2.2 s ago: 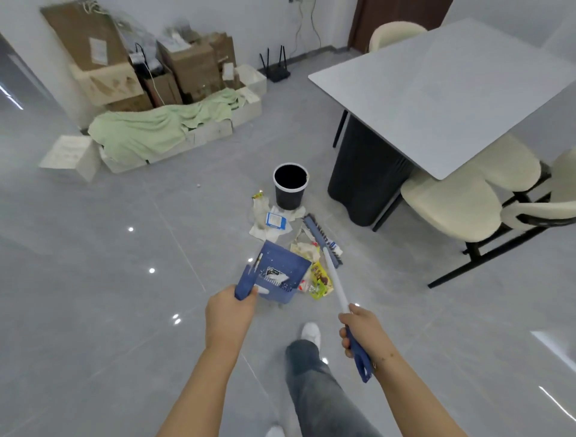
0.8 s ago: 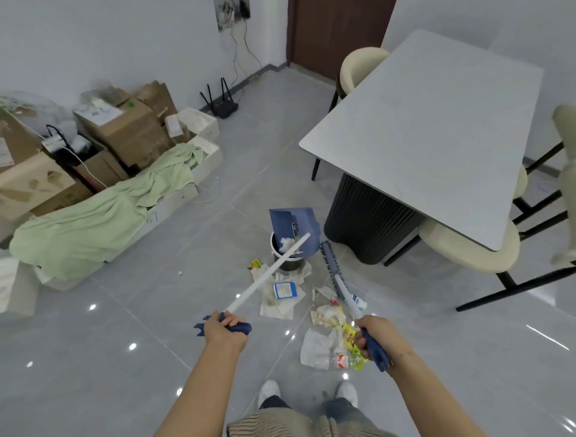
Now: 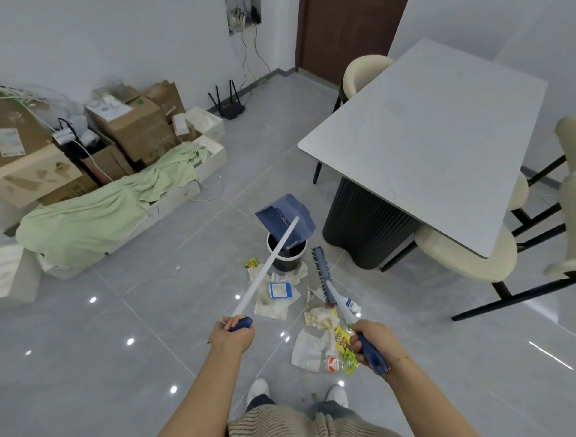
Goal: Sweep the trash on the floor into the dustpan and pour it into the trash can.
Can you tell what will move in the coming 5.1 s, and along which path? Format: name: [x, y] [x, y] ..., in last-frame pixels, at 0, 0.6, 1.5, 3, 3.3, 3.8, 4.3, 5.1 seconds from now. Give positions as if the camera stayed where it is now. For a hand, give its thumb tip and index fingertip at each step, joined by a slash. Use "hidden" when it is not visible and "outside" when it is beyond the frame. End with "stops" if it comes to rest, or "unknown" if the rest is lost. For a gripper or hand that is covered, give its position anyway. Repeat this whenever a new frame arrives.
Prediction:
blue long-handled dustpan: [287, 222] [292, 216] [211, 213] [96, 250] [48, 267] [10, 288] [18, 300] [70, 341]
blue broom with white handle: [326, 281] [323, 275] [282, 241] [170, 226] [123, 236] [97, 244] [98, 268] [159, 312]
left hand: [228, 317]/[223, 320] [248, 320]/[236, 330] [168, 307]/[170, 317] [63, 253]/[60, 260] [23, 272]/[17, 276] outside [4, 307]/outside [52, 356]/[42, 366]
right hand: [351, 330]/[348, 336] [353, 322]/[347, 324] [304, 269]/[309, 269] [188, 264]/[187, 267] [147, 275]/[138, 276] [133, 270]/[140, 266] [141, 295]/[148, 287] [206, 357]/[209, 343]

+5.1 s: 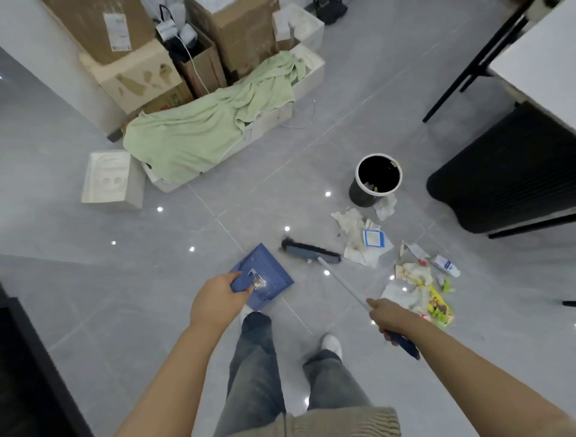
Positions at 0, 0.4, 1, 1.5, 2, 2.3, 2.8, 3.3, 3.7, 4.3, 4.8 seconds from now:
blue long-handled dustpan: [263, 277] [321, 321] [326, 342] [315, 354] [307, 365] [310, 365] [311, 399] outside [391, 386] outside [492, 159]
blue broom with white handle: [315, 254] [379, 239] [371, 283] [332, 305] [372, 310] [332, 335] [382, 359] [408, 404] [462, 347] [573, 286] [514, 225]
small blue and white box: [373, 239] [373, 239] [389, 310] [358, 318] [345, 322] [316, 334] [304, 359] [311, 392] [369, 339] [523, 217] [448, 168]
large white paper sheet: [364, 253] [364, 253] [378, 328] [360, 337] [350, 340] [320, 344] [321, 348] [329, 364] [376, 307] [484, 194] [407, 152]
stained white napkin: [349, 223] [351, 238] [360, 300] [324, 322] [311, 332] [307, 337] hidden hidden hidden hidden hidden
clear plastic bag: hidden hidden hidden hidden [315, 310] [306, 318] [308, 312] [315, 319] [345, 285] [438, 195] [388, 149]
left hand: [247, 288]/[245, 297] [283, 336]/[281, 348] [293, 363]/[298, 367] [276, 375]/[281, 382] [273, 386]/[272, 398] [285, 382]/[287, 390] [290, 390]/[288, 405] [284, 404]/[274, 431] [330, 348]/[322, 370] [454, 255]/[457, 271] [384, 233]/[382, 245]
right hand: [382, 314]/[370, 297] [437, 302]/[421, 292] [446, 361]/[424, 348] [396, 373]/[383, 352] [402, 394]/[392, 387] [376, 411]/[366, 409] outside outside outside [568, 355]/outside [534, 305]/[529, 304]

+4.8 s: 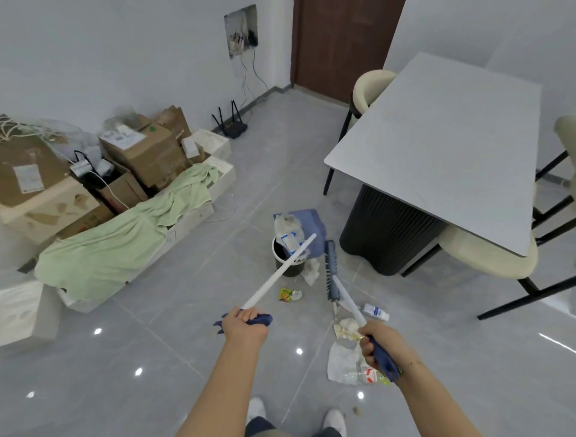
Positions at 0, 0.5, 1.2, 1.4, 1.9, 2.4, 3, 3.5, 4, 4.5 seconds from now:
blue long-handled dustpan: [301, 233] [290, 232] [284, 227] [290, 242] [291, 223] [291, 244] [254, 219] [173, 213] [191, 214] [196, 218]
blue broom with white handle: [333, 275] [319, 293] [318, 287] [321, 295] [326, 293] [331, 306] [315, 257] [238, 211] [230, 198] [244, 188]
small blue and white box: [290, 241] [283, 247] [275, 254] hidden hidden hidden hidden hidden hidden hidden
large white paper sheet: [288, 229] [272, 243] [284, 248] [286, 248] stops
clear plastic bag: [286, 225] [269, 240] [251, 258] stops
left hand: [245, 306]/[237, 318] [237, 321]/[230, 326] [241, 342]/[250, 331] [244, 351]/[247, 342] [244, 343]/[258, 334] [238, 355]/[252, 343] [197, 302]/[202, 298] [159, 272]/[154, 276] [169, 251]/[162, 250] [182, 246]/[176, 242]
right hand: [361, 334]/[358, 333] [346, 345]/[347, 346] [348, 349]/[347, 345] [351, 354]/[350, 352] [355, 356]/[352, 352] [358, 369]/[357, 365] [337, 328]/[335, 324] [270, 267]/[267, 264] [262, 238]/[264, 240] [274, 232]/[271, 230]

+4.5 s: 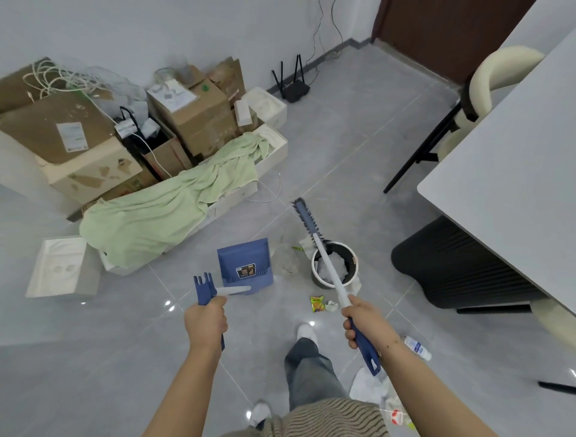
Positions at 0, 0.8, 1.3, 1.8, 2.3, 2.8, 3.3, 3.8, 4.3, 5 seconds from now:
blue long-handled dustpan: [246, 267] [248, 243] [249, 242] [239, 279] [233, 307] [239, 359] [291, 406] [335, 404] [326, 433] outside
blue broom with white handle: [313, 232] [327, 171] [303, 151] [284, 228] [270, 225] [301, 321] [359, 328] [377, 339] [375, 319] [245, 430]
stained white napkin: [308, 246] [308, 246] [308, 246] [297, 234] [286, 269] [291, 336] [336, 385] [355, 365] [312, 351] [312, 351]
clear plastic bag: [288, 259] [288, 259] [288, 259] [288, 259] [288, 259] [287, 320] [332, 376] [350, 351] outside outside
small yellow snack wrapper: [317, 304] [317, 304] [317, 304] [317, 304] [317, 304] [320, 315] [352, 374] stops
crumpled white tissue: [354, 287] [354, 287] [354, 287] [354, 287] [354, 287] [354, 287] [354, 287] [349, 325] [346, 344] [346, 344]
left hand: [224, 303]/[218, 303] [222, 269]/[218, 274] [214, 267]/[214, 270] [204, 311]/[204, 317] [198, 347]/[198, 350] [211, 393]/[204, 401] outside outside outside outside
right hand: [346, 312]/[339, 301] [357, 196]/[360, 192] [330, 180]/[331, 178] [310, 281]/[310, 281] [320, 260]/[316, 263] [357, 384]/[350, 380] [425, 407]/[412, 401] [426, 425]/[415, 406] [423, 376]/[417, 372] outside

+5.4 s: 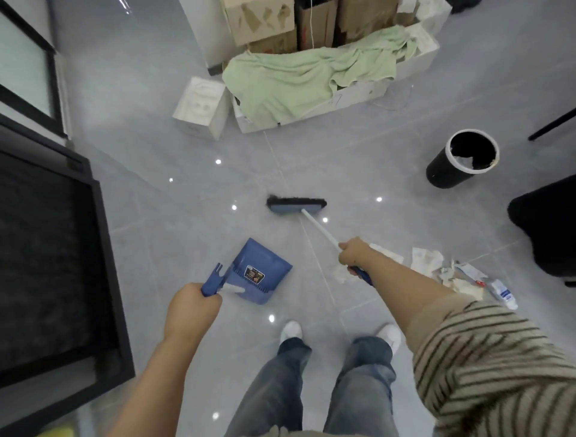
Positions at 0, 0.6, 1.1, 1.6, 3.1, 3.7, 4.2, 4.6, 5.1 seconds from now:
blue long-handled dustpan: [257, 271] [234, 311] [251, 325] [291, 297] [363, 319] [354, 324] [340, 319] [342, 322] [346, 321]
blue broom with white handle: [299, 207] [275, 236] [265, 266] [350, 251] [435, 264] [374, 312] [396, 279] [365, 311] [390, 308]
stained white napkin: [387, 254] [387, 254] [387, 254] [387, 254] [387, 254] [363, 321] [354, 314] [350, 321] [358, 317]
clear plastic bag: [346, 272] [346, 272] [346, 272] [346, 272] [370, 310] [348, 313] [330, 313] [331, 311] [335, 314]
left hand: [207, 301]/[208, 307] [176, 328]/[178, 336] [189, 341]/[188, 345] [241, 317]/[239, 321] [293, 332]/[295, 338] [299, 333]/[303, 341] [272, 343]/[274, 353] [275, 340]/[278, 348] [278, 337]/[281, 345]
right hand: [349, 258]/[341, 249] [333, 322]/[325, 302] [327, 312]/[334, 315] [433, 304]/[444, 305] [487, 357]/[475, 345] [405, 409]/[391, 405] [427, 363]/[415, 360] [436, 397]/[422, 384] [407, 410]/[402, 385]

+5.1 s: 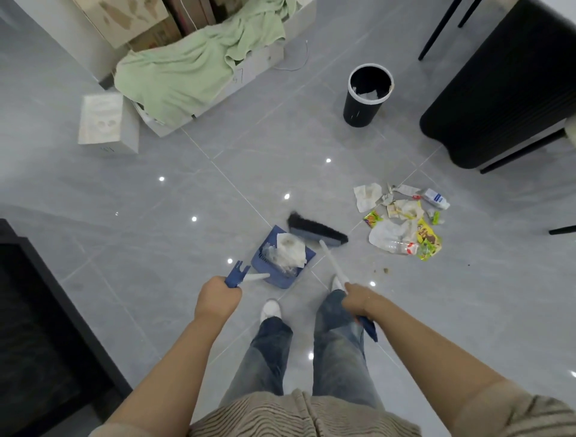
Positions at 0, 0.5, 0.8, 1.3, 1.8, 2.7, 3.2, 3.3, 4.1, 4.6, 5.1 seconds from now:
blue long-handled dustpan: [282, 258] [276, 261] [290, 239] [407, 137] outside outside outside outside outside outside outside
blue broom with white handle: [319, 233] [306, 255] [344, 210] [454, 147] [491, 73] [453, 2] [460, 2] [465, 6] outside [474, 17] outside
stained white napkin: [291, 250] [285, 259] [300, 237] [392, 148] [464, 31] outside outside outside outside stops
clear plastic bag: [276, 258] [269, 261] [279, 238] [396, 140] [475, 1] outside outside outside outside stops
left hand: [228, 294]/[228, 298] [240, 282]/[240, 288] [245, 263]/[241, 269] [338, 147]/[331, 162] [407, 30]/[400, 53] outside [357, 9]/[360, 5] [353, 22]/[358, 19] [369, 36]/[379, 12] [369, 46]/[374, 38] [369, 37]/[373, 27]
right hand: [352, 306]/[348, 292] [367, 335]/[363, 329] [382, 313]/[387, 314] [468, 227]/[472, 225] [498, 146]/[505, 141] [474, 58]/[476, 53] [482, 54]/[490, 48] [485, 59]/[495, 52] [492, 60]/[502, 53] [486, 82]/[493, 78] [498, 71]/[501, 67]

